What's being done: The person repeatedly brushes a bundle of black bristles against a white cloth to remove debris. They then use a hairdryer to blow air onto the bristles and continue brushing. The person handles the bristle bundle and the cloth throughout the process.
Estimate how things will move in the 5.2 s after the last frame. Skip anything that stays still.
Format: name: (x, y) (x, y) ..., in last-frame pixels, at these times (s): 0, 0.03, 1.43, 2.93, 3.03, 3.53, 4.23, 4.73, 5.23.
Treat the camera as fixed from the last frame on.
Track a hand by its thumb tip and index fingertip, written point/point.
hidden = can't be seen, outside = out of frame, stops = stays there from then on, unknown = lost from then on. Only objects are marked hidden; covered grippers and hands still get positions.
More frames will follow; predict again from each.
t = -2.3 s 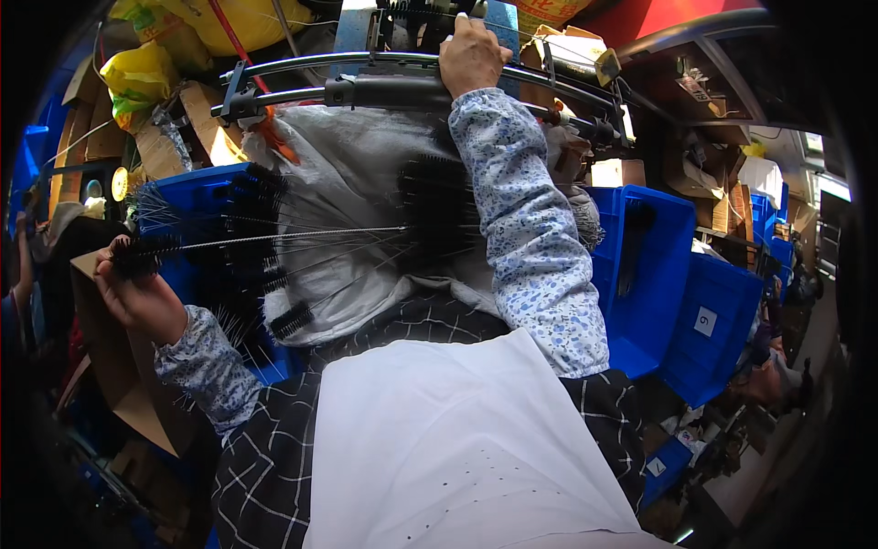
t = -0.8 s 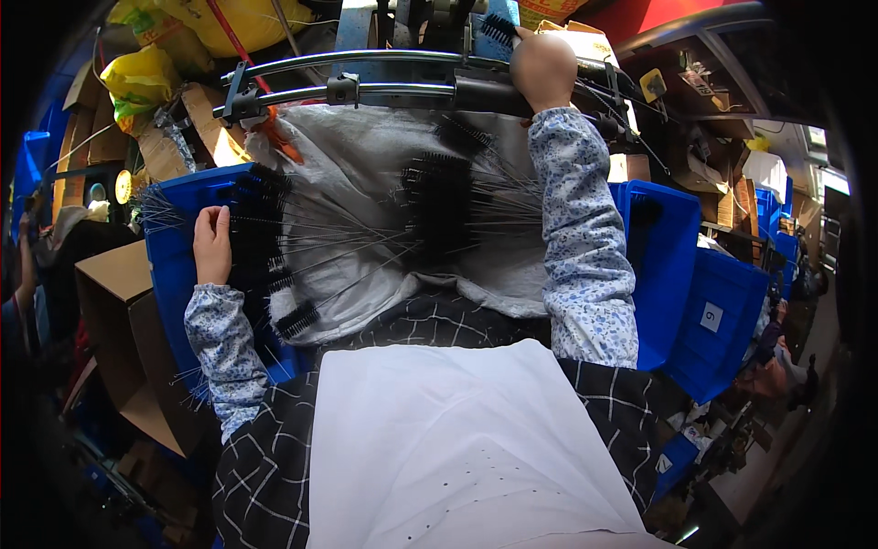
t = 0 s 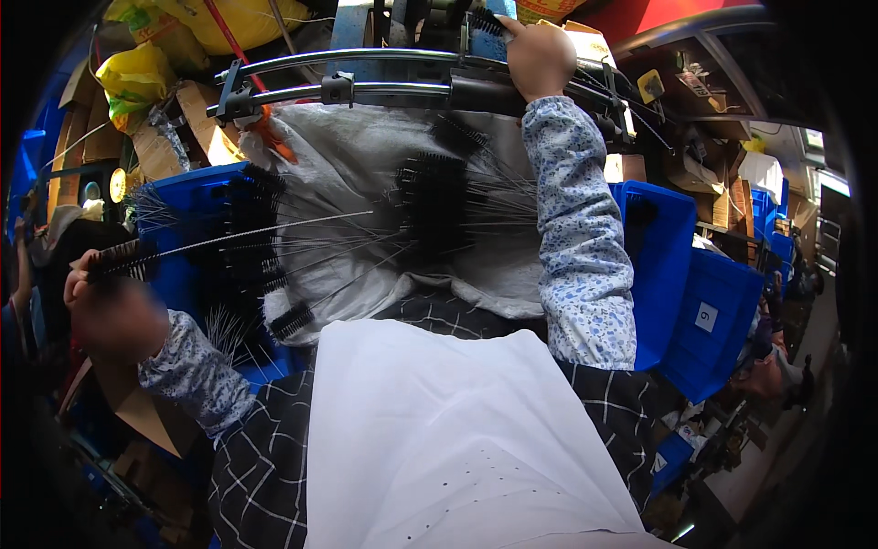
sliding machine carriage with black grip: (494, 95) (494, 95) (409, 87) (485, 90) (485, 90) (485, 90) (487, 91) (449, 84) (451, 87)
pile of black bottle brushes: (434, 206) (434, 206) (434, 206) (456, 211) (455, 209) (437, 234) (427, 235) stops
black bottle brush with wire stem: (487, 23) (484, 23) (424, 5) hidden hidden hidden hidden hidden hidden
black bottle brush with wire stem: (121, 262) (113, 268) (107, 278) (487, 25) (480, 22) (476, 22) (484, 13) (440, 5) (445, 8)
black bottle brush with wire stem: hidden hidden hidden hidden hidden hidden (257, 271) (175, 278) (134, 267)
left hand: (78, 288)/(81, 266) (79, 291)/(80, 272) (84, 279)/(77, 275) (498, 172)/(490, 138) (495, 170)/(486, 138) (467, 259)/(462, 224) (228, 266)/(234, 270) (130, 295)/(139, 282) (88, 290)/(92, 271)
right hand: (511, 36)/(503, 19) (511, 36)/(502, 19) (453, 33)/(466, 13) (505, 38)/(507, 25) (498, 33)/(499, 21) (498, 34)/(488, 20) (517, 50)/(531, 30) (484, 39)/(495, 20) (488, 41)/(498, 20)

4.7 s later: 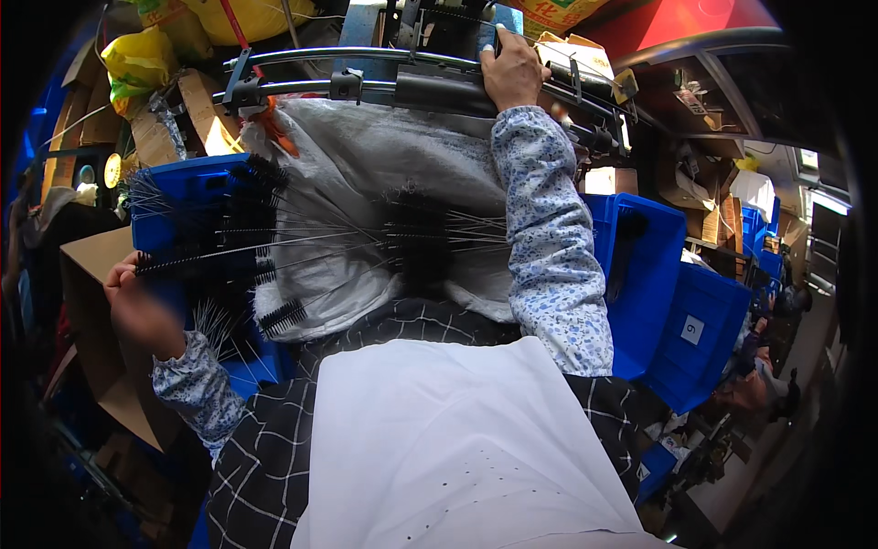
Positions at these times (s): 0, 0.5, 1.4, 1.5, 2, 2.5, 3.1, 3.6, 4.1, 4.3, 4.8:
sliding machine carriage with black grip: (449, 89) (450, 92) (493, 102) (493, 102) (493, 102) (493, 102) (469, 98) (412, 89) (495, 100) (506, 102) (495, 102)
black bottle brush with wire stem: (167, 264) (128, 248) (376, 173) (407, 117) (487, 31) (484, 23) (471, 19) (427, 11) (495, 23) (503, 24) hidden
black bottle brush with wire stem: hidden hidden hidden hidden (248, 240) (172, 249) (111, 280) (123, 268) (127, 245) (172, 184) (376, 166)
left hand: (122, 277)/(132, 265) (81, 268)/(86, 249) (329, 163)/(340, 155) (271, 180)/(283, 170) (218, 231)/(220, 238) (126, 258)/(134, 245) (85, 284)/(76, 283) (92, 270)/(88, 265) (98, 257)/(97, 243) (117, 204)/(124, 188) (319, 160)/(329, 147)
right hand: (486, 47)/(499, 29) (490, 49)/(502, 29) (412, 180)/(407, 158) (439, 126)/(437, 106) (502, 42)/(504, 30) (513, 35)/(499, 23) (506, 53)/(520, 33) (458, 37)/(472, 18) (532, 52)/(539, 37) (555, 47)/(557, 40) (415, 171)/(407, 153)

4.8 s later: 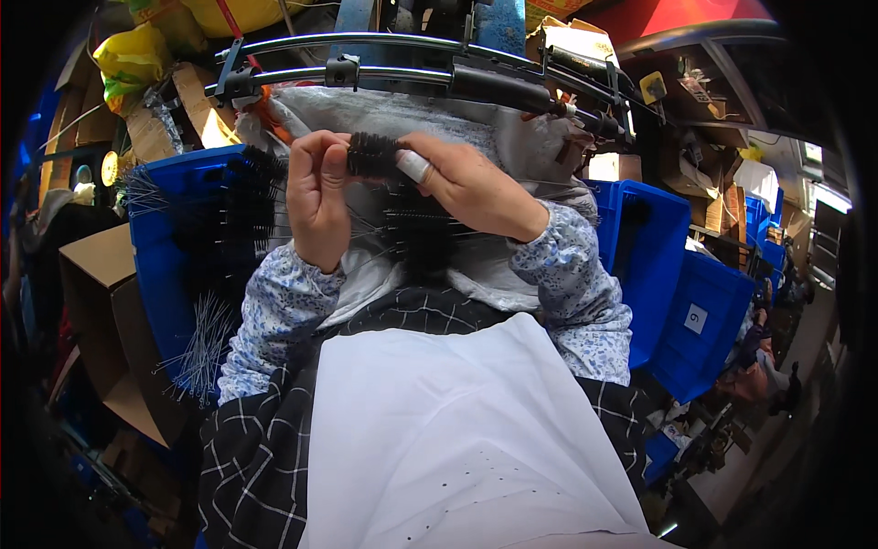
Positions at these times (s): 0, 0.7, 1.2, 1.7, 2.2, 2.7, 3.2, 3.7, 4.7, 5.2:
sliding machine carriage with black grip: (502, 88) (502, 88) (499, 87) (456, 77) (440, 78) (511, 85) (501, 85) (501, 85) (484, 82) (432, 74)
black bottle brush with wire stem: (376, 155) (492, 14) (503, 7) outside outside (505, 8) hidden hidden hidden hidden
black bottle brush with wire stem: hidden (244, 219) (114, 254) (97, 272) (108, 252) (175, 168) (378, 137) (498, 16) (485, 5) outside
black bottle brush with wire stem: hidden hidden hidden hidden hidden hidden hidden (249, 231) (118, 242) (96, 262)
left hand: (315, 150)/(325, 136) (205, 204)/(208, 210) (83, 269)/(81, 263) (80, 272)/(68, 277) (89, 251)/(74, 256) (123, 184)/(125, 169) (321, 126)/(334, 122) (220, 225)/(224, 230) (72, 260)/(77, 237) (81, 267)/(62, 269)
right hand: (417, 159)/(408, 140) (510, 29)/(508, 12) (533, 45)/(549, 24) (497, 31)/(512, 12) (484, 29)/(498, 9) (568, 35)/(568, 31) (421, 146)/(417, 130) (515, 30)/(517, 18) (521, 39)/(533, 21) (476, 24)/(490, 6)

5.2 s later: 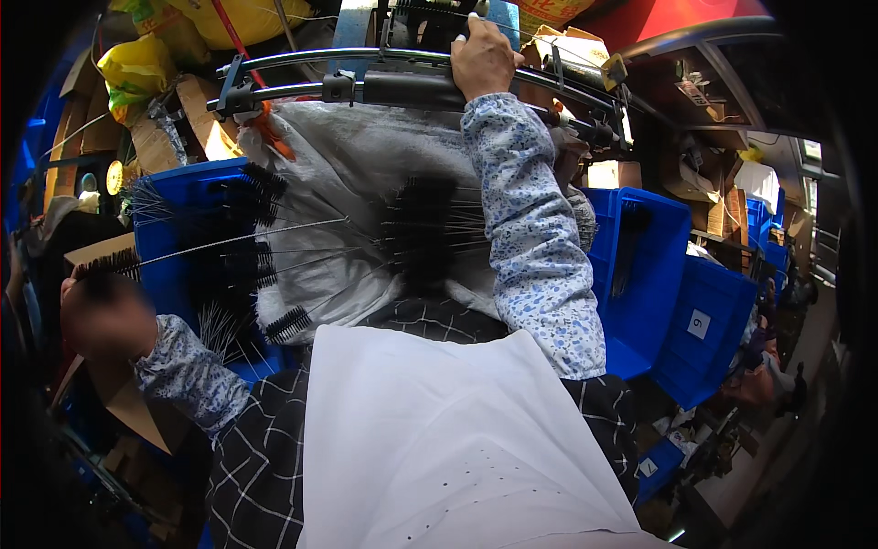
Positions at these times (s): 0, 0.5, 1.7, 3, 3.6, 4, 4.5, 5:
sliding machine carriage with black grip: (417, 91) (472, 95) (483, 96) (442, 92) (459, 92) (496, 96) (481, 97) (481, 97)
black bottle brush with wire stem: (428, 11) (470, 18) hidden hidden hidden hidden hidden hidden
black bottle brush with wire stem: (107, 270) (141, 229) (483, 29) (445, 13) (459, 16) (488, 18) hidden hidden
black bottle brush with wire stem: hidden hidden (251, 206) (112, 260) (136, 214) (204, 154) (355, 147) (478, 27)
left hand: (93, 275)/(75, 277) (107, 242)/(109, 227) (224, 196)/(224, 199) (78, 281)/(79, 266) (102, 225)/(101, 211) (147, 161)/(155, 148) (301, 137)/(315, 134) (224, 172)/(228, 178)
right hand: (459, 38)/(472, 19) (508, 48)/(516, 32) (499, 40)/(502, 28) (480, 42)/(494, 22) (495, 46)/(506, 27) (554, 42)/(557, 38) (402, 139)/(401, 123) (497, 38)/(497, 27)

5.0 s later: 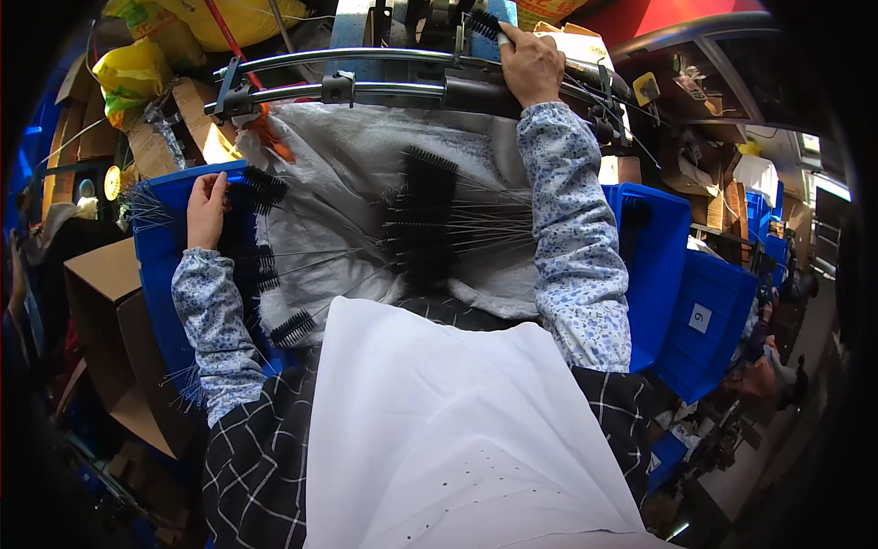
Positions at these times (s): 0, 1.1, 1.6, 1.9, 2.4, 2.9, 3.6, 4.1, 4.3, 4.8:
sliding machine carriage with black grip: (488, 93) (478, 93) (410, 87) (438, 87) (504, 93) (493, 94) (493, 94) (493, 94) (493, 94) (472, 89)
black bottle brush with wire stem: (484, 25) (476, 16) (424, 8) (439, 7) (496, 17) hidden hidden hidden hidden hidden
black bottle brush with wire stem: (247, 195) (110, 246) (104, 261) (115, 246) (201, 158) (378, 160) (485, 22) (481, 17) (481, 14) (468, 10)
black bottle brush with wire stem: (251, 261) (251, 261) (251, 261) (251, 261) (251, 261) (251, 260) (250, 260) (176, 267) (135, 285) (125, 282)
left hand: (222, 175)/(226, 181) (82, 250)/(75, 251) (85, 249)/(67, 264) (96, 238)/(78, 249) (141, 171)/(151, 152) (324, 157)/(336, 149) (220, 255)/(228, 258) (135, 278)/(140, 264) (98, 308)/(100, 289) (95, 298)/(91, 289)
right hand: (503, 36)/(503, 25) (514, 47)/(527, 29) (459, 33)/(472, 12) (480, 38)/(492, 17) (558, 41)/(558, 36) (418, 159)/(410, 143) (504, 35)/(506, 23) (505, 35)/(500, 17) (516, 29)/(507, 11) (509, 42)/(521, 24)

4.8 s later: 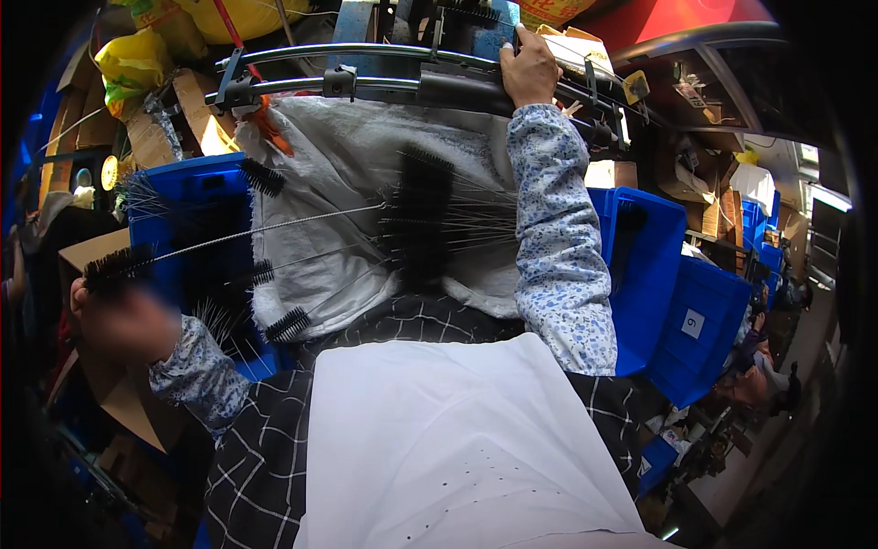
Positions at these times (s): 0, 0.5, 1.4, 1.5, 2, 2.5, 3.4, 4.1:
sliding machine carriage with black grip: (469, 89) (413, 82) (496, 100) (496, 100) (496, 100) (496, 100) (455, 86) (470, 89)
black bottle brush with wire stem: (469, 12) (426, 5) (536, 45) (491, 82) (426, 178) stops
black bottle brush with wire stem: (119, 269) (122, 262) (262, 145) (302, 142) (497, 32) (492, 26) (457, 7) (473, 14)
black bottle brush with wire stem: (250, 274) (250, 274) (250, 274) (250, 274) (250, 274) (228, 264) (111, 285) (133, 250)
left hand: (90, 283)/(86, 274) (98, 268)/(82, 268) (195, 143)/(208, 127) (245, 128)/(258, 118) (209, 246)/(211, 242) (190, 264)/(201, 265) (90, 277)/(77, 283) (116, 244)/(96, 248)
right hand: (508, 45)/(521, 28) (461, 31)/(476, 12) (584, 77)/(581, 71) (564, 116)/(555, 107) (515, 47)/(516, 35) (511, 40)/(509, 24) (498, 41)/(510, 22) (508, 45)/(520, 27)

